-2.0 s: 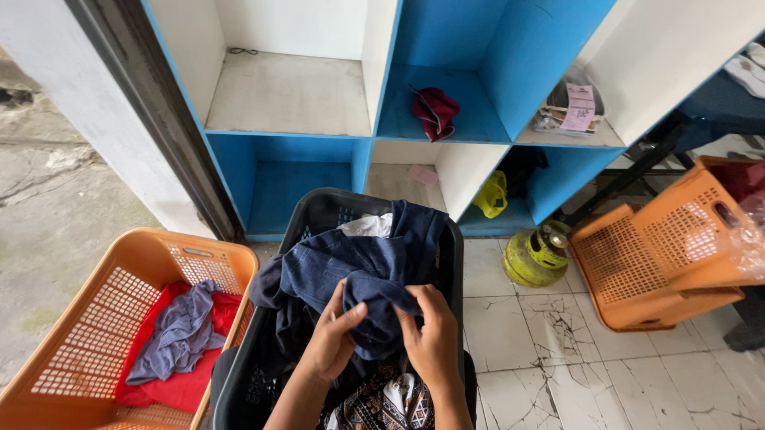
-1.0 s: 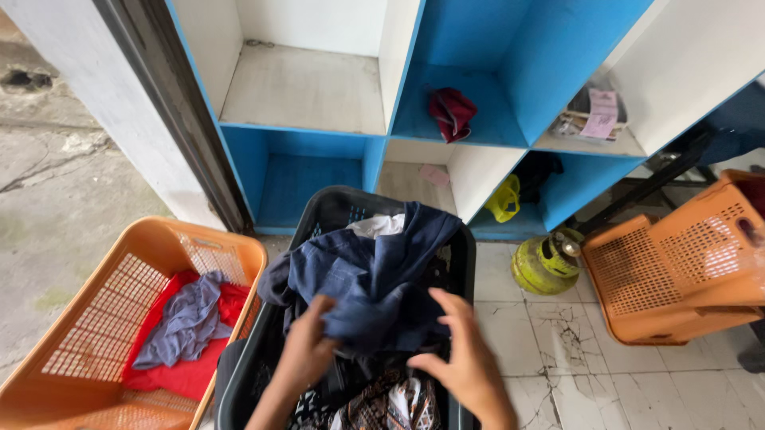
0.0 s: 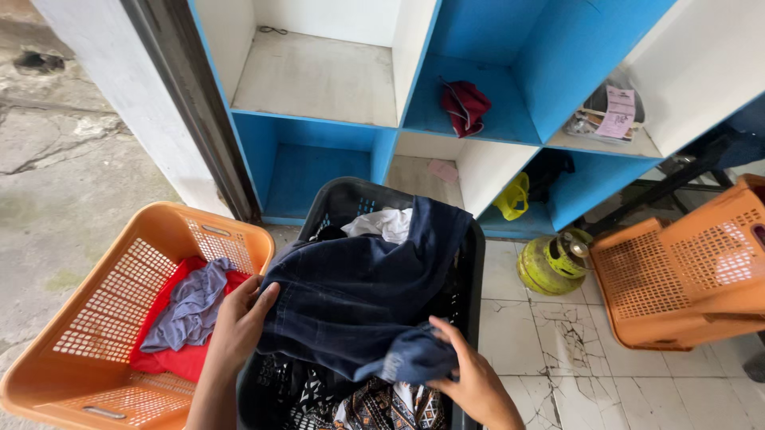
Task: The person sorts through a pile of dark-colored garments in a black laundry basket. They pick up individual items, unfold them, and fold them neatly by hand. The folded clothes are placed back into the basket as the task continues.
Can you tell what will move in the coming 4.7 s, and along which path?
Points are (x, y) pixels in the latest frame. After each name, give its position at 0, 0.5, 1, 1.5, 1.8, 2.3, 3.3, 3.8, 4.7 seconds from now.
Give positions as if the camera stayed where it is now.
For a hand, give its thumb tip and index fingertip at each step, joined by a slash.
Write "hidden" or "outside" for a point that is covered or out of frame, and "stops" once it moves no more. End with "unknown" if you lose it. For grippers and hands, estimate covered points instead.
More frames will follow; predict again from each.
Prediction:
navy denim-look leggings with dark grey lining: (365, 299) (318, 305) (329, 269) (348, 260) (361, 253) (389, 265) (403, 278) (384, 264) (383, 313)
left hand: (276, 286)/(281, 287) (200, 343)/(213, 338) (258, 328)/(254, 332) (366, 320)/(350, 332) (402, 313)/(406, 308) (366, 321)/(379, 284) (301, 289)/(321, 249) (290, 252)/(275, 236) (371, 333)/(375, 320)
right hand: (427, 387)/(436, 318) (354, 319)/(391, 270) (398, 201)/(396, 191) (378, 350)/(372, 300) (393, 335)/(411, 291) (448, 299)/(440, 299) (538, 302)/(551, 295) (520, 296)/(539, 303) (415, 343)/(413, 335)

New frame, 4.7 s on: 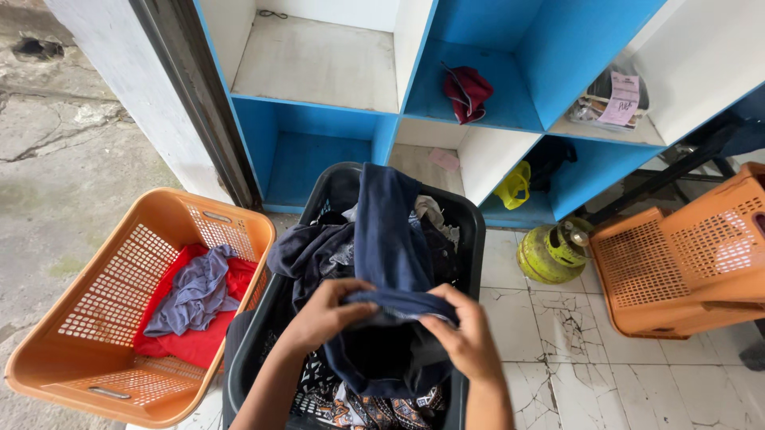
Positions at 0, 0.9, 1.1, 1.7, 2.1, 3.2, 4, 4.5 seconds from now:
navy denim-look leggings with dark grey lining: (388, 287) (381, 271) (378, 274) (395, 279) (416, 264) (392, 279) stops
left hand: (377, 305)/(380, 295) (362, 276)/(366, 252) (353, 271)/(361, 254) (367, 279)/(330, 255) (379, 293)/(383, 273) (372, 259)/(359, 225) (381, 265)/(388, 282) (384, 276)/(391, 292)
right hand: (418, 315)/(417, 307) (396, 304)/(395, 296) (398, 307)/(398, 300) (476, 271)/(460, 287) (511, 279)/(491, 284) (462, 269)/(451, 269) (429, 288)/(439, 286) (396, 311)/(395, 298)

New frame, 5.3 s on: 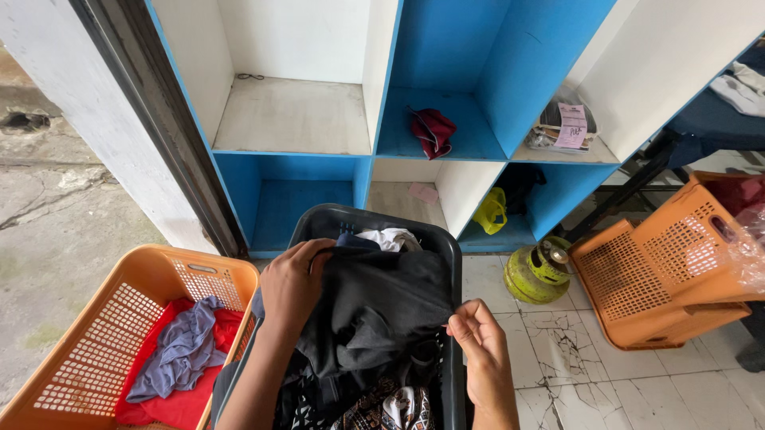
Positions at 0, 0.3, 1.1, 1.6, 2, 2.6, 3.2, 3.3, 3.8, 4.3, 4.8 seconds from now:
navy denim-look leggings with dark grey lining: (371, 308) (371, 304) (370, 308) (368, 308) (371, 331) (369, 335) (363, 338) (370, 322) (396, 229) (382, 273) (362, 276)
left hand: (329, 252)/(330, 242) (406, 326)/(392, 306) (363, 276)/(373, 290) (356, 283)/(376, 292) (366, 349)/(358, 326) (346, 326)/(358, 326) (370, 389)/(371, 348) (375, 376)/(378, 315) (372, 246)/(340, 213) (364, 296)/(347, 251) (351, 271)/(366, 276)
right hand: (455, 314)/(455, 323) (420, 309)/(421, 313) (403, 317)/(405, 312) (390, 325)/(396, 308) (408, 329)/(394, 326) (397, 324)/(393, 317) (391, 330)/(389, 320) (397, 292)/(396, 285) (488, 166)/(494, 175) (425, 218)/(428, 228) (404, 255)/(392, 259)

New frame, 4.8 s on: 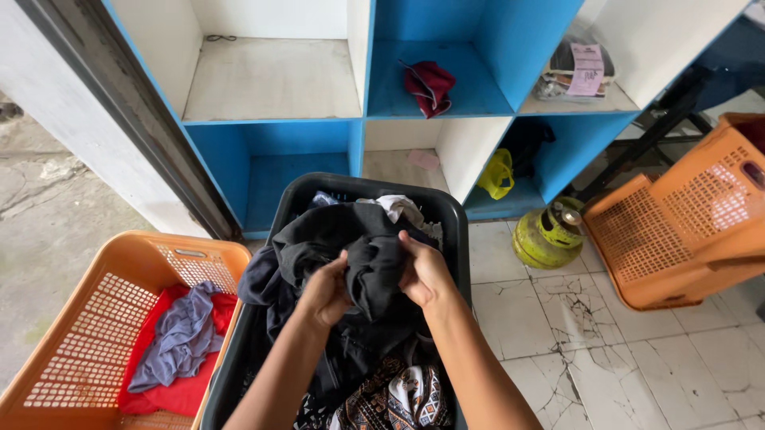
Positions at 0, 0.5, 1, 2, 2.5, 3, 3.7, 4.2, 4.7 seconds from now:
navy denim-look leggings with dark grey lining: (356, 257) (355, 272) (352, 265) (365, 218) (349, 258) (356, 258) (356, 257) (358, 261) (356, 269)
left hand: (343, 253)/(362, 257) (356, 275)/(372, 270) (368, 285)/(377, 267) (314, 201)/(292, 175) (382, 278)/(383, 276) (363, 274)/(373, 279) (377, 292)/(376, 290) (351, 271)/(372, 268) (385, 326)/(397, 287)
right hand: (405, 230)/(391, 236) (412, 248)/(410, 253) (394, 294)/(406, 283) (462, 234)/(463, 249) (401, 296)/(397, 292) (400, 285)/(402, 287) (433, 269)/(420, 265) (424, 276)/(424, 271) (443, 335)/(451, 328)

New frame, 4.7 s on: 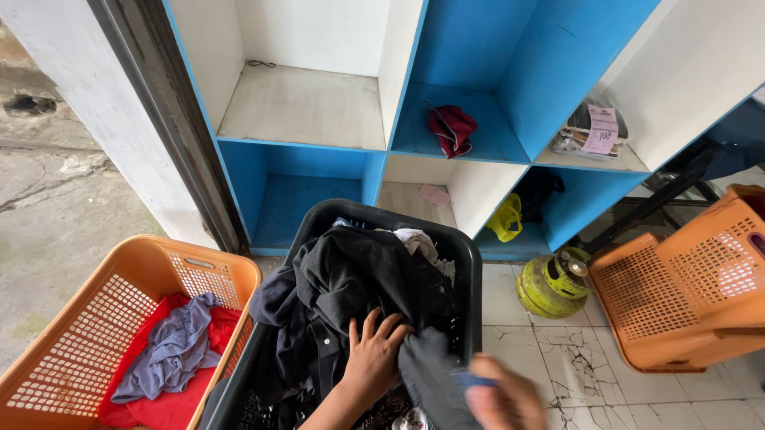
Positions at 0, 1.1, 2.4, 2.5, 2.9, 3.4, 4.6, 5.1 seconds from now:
navy denim-look leggings with dark grey lining: (373, 299) (388, 294) (368, 320) (363, 328) (390, 306) (393, 300) (368, 320) (388, 339)
left hand: (394, 359)/(410, 320) (345, 298)/(328, 267) (341, 253)/(363, 258) (323, 246)/(345, 252) (378, 303)/(322, 244) (357, 362)/(345, 323) (335, 271)/(352, 268) (365, 302)/(375, 312)
right hand: (460, 376)/(467, 370) (466, 315)/(463, 295) (396, 349)/(420, 315) (417, 320)/(421, 311) (471, 236)/(455, 235) (479, 230)/(464, 235) (415, 306)/(412, 308) (436, 275)/(445, 265)

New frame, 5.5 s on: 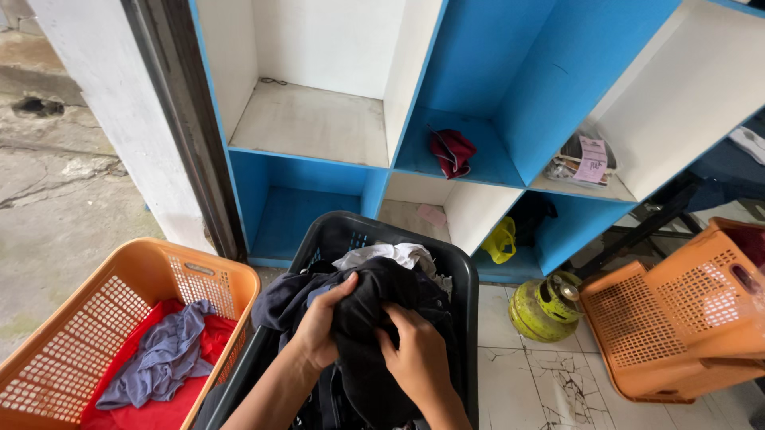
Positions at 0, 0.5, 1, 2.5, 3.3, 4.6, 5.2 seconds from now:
navy denim-look leggings with dark grey lining: (377, 325) (409, 320) (413, 288) (384, 304) (389, 316) (425, 244) (375, 281)
left hand: (351, 276)/(377, 287) (395, 369)/(392, 309) (387, 249)/(364, 211) (343, 313)/(366, 311) (360, 310)/(377, 311) (388, 210)/(378, 185) (398, 325)/(391, 328)
right hand: (378, 328)/(382, 305) (446, 272)/(434, 264) (489, 279)/(477, 283) (402, 311)/(413, 313) (440, 291)/(432, 301) (572, 329)/(585, 304) (408, 327)/(418, 314)

